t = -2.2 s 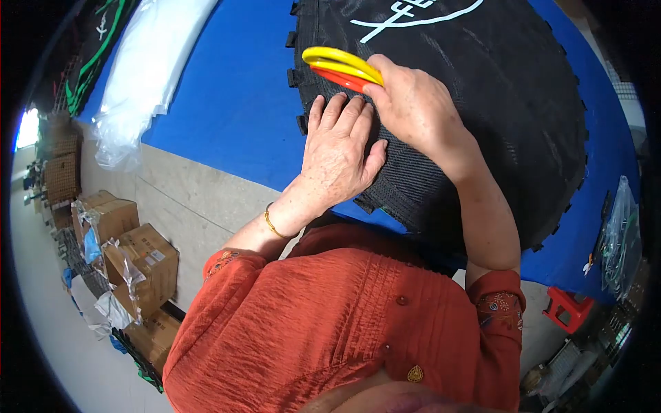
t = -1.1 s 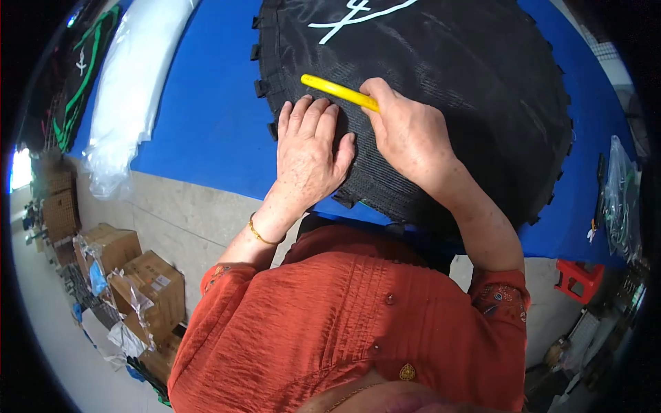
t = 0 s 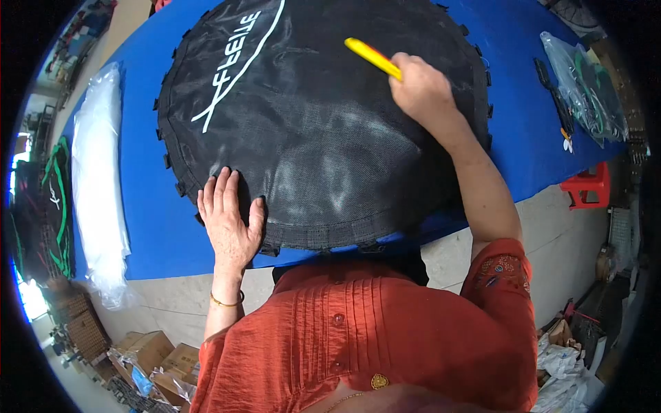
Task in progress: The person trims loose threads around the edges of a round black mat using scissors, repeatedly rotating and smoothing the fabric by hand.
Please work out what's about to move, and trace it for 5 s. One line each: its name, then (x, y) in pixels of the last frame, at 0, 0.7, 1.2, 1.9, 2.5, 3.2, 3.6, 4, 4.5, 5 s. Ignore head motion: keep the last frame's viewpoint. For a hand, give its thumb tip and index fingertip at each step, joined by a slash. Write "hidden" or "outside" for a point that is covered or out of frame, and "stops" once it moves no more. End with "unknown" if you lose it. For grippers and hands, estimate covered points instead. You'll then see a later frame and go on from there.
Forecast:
red and yellow handled scissors: (384, 64) (454, 65) (438, 72) (457, 122) (416, 164) (350, 207) (336, 213) (324, 205) (319, 193) (315, 185)
round black mat with white logo: (325, 108) (325, 108) (325, 108) (330, 122) (314, 127) (290, 153) (277, 153) stops
left hand: (255, 200)/(234, 172) (255, 199)/(236, 171) (256, 199)/(236, 171) (355, 254)/(358, 215) (255, 236)/(272, 208) (333, 245)/(330, 220) (340, 240)/(331, 210) (341, 239)/(333, 203) (345, 239)/(333, 198) (348, 240)/(331, 196)
right hand: (391, 75)/(396, 66) (449, 70)/(451, 75) (438, 82)/(438, 90) (456, 127)/(458, 117) (418, 174)/(418, 161) (364, 204)/(344, 190) (352, 211)/(334, 193) (343, 205)/(327, 187) (335, 197)/(324, 177) (332, 192)/(320, 170)

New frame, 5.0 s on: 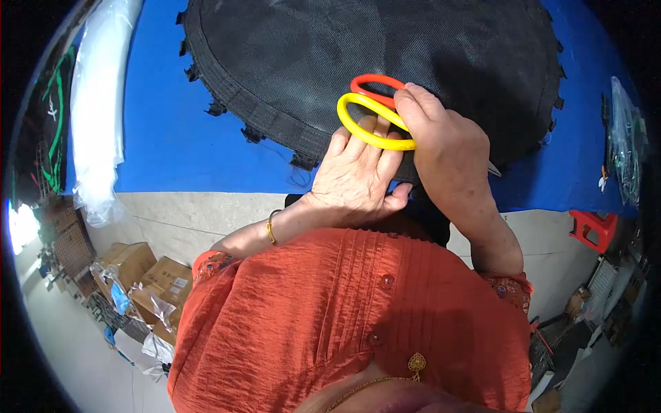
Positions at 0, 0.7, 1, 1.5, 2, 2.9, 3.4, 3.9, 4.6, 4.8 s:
red and yellow handled scissors: (390, 114) (387, 101) (388, 101) (388, 64) (388, 118) (390, 112) (389, 107) (388, 133) stops
right hand: (408, 129)/(404, 99) (404, 118)/(402, 92) (403, 111)/(404, 90) (406, 81)/(403, 65) (404, 128)/(404, 105) (407, 126)/(406, 102) (402, 120)/(405, 99) (405, 142)/(404, 117) (407, 151)/(405, 122) (408, 149)/(406, 124)

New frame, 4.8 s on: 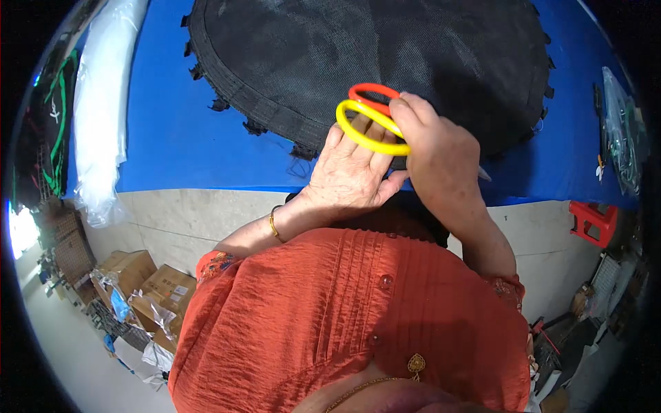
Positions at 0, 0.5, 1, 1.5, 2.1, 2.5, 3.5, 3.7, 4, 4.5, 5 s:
red and yellow handled scissors: (386, 122) (387, 124) (393, 137) (325, 101) outside outside outside outside outside outside outside
round black mat with white logo: (370, 56) (369, 58) (366, 57) (368, 38) (365, 18) stops
left hand: (399, 177)/(397, 132) (395, 174)/(392, 137) (373, 173)/(363, 137) (316, 145)/(312, 123) (334, 4)/outside (335, 5)/outside stops
right hand: (404, 136)/(401, 112) (407, 141)/(401, 119) (415, 137)/(398, 123) (348, 98)/(335, 90) outside outside outside outside outside outside outside

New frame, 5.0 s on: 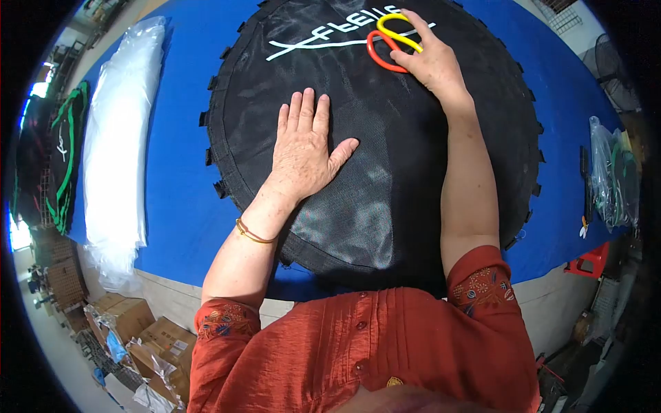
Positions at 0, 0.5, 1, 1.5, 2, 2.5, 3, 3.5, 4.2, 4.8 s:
red and yellow handled scissors: (405, 46) (397, 51) (400, 44) (353, 40) (357, 38) (348, 35) (347, 36) (371, 31) (329, 49) (271, 79)
right hand: (392, 54)/(402, 13) (390, 57)/(399, 10) (391, 49)/(409, 12) (348, 45)/(367, 6) (355, 41)/(374, 4) (340, 39)/(360, 0) (345, 38)/(365, 1) (364, 37)/(385, 0) (321, 56)/(339, 14) (266, 91)/(271, 40)

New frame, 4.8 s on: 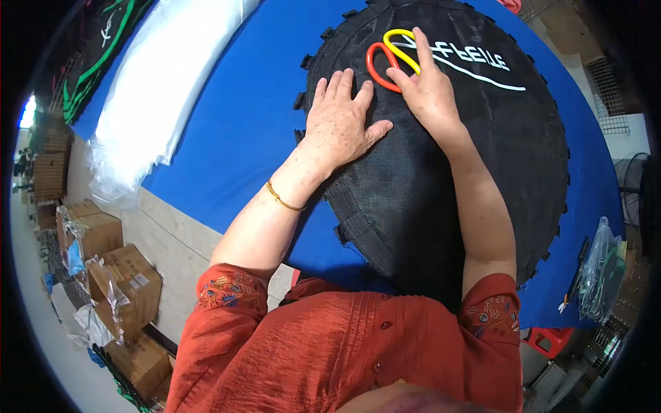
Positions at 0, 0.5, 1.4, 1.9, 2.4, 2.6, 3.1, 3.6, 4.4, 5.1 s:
red and yellow handled scissors: (401, 65) (380, 56) (380, 59) (376, 43) (387, 57) (387, 59) (367, 65) (361, 70) (377, 56) (387, 54)
left hand: (387, 124)/(367, 80) (387, 124)/(364, 88) (367, 108)/(352, 82) (367, 108)/(353, 83) (360, 103)/(349, 82) (351, 100)/(330, 76) (345, 103)/(325, 92) (336, 103)/(323, 93) (326, 95)/(322, 90) (326, 94)/(322, 92)
right hand: (392, 72)/(418, 33) (370, 65)/(398, 24) (371, 68)/(393, 25) (374, 52)/(401, 10) (382, 62)/(402, 21) (378, 65)/(397, 23) (363, 72)/(378, 27) (351, 81)/(366, 33) (377, 61)/(403, 23) (388, 56)/(415, 20)

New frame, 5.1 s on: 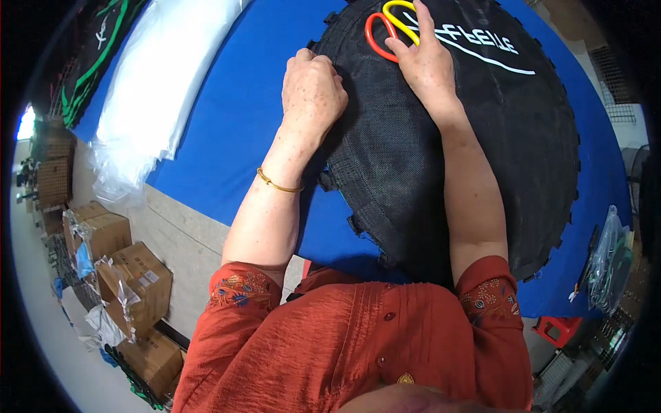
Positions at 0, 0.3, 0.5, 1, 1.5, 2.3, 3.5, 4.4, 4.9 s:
red and yellow handled scissors: (397, 35) (401, 40) (406, 36) (381, 30) (414, 47) (433, 98) (524, 111) (501, 93) (493, 94)
right hand: (397, 38)/(424, 1) (398, 42)/(422, 5) (401, 41)/(426, 9) (378, 35)/outside (410, 52)/(434, 10) (424, 106)/(453, 61) (516, 113)/(549, 98) (495, 119)/(521, 73) (488, 108)/(502, 102)

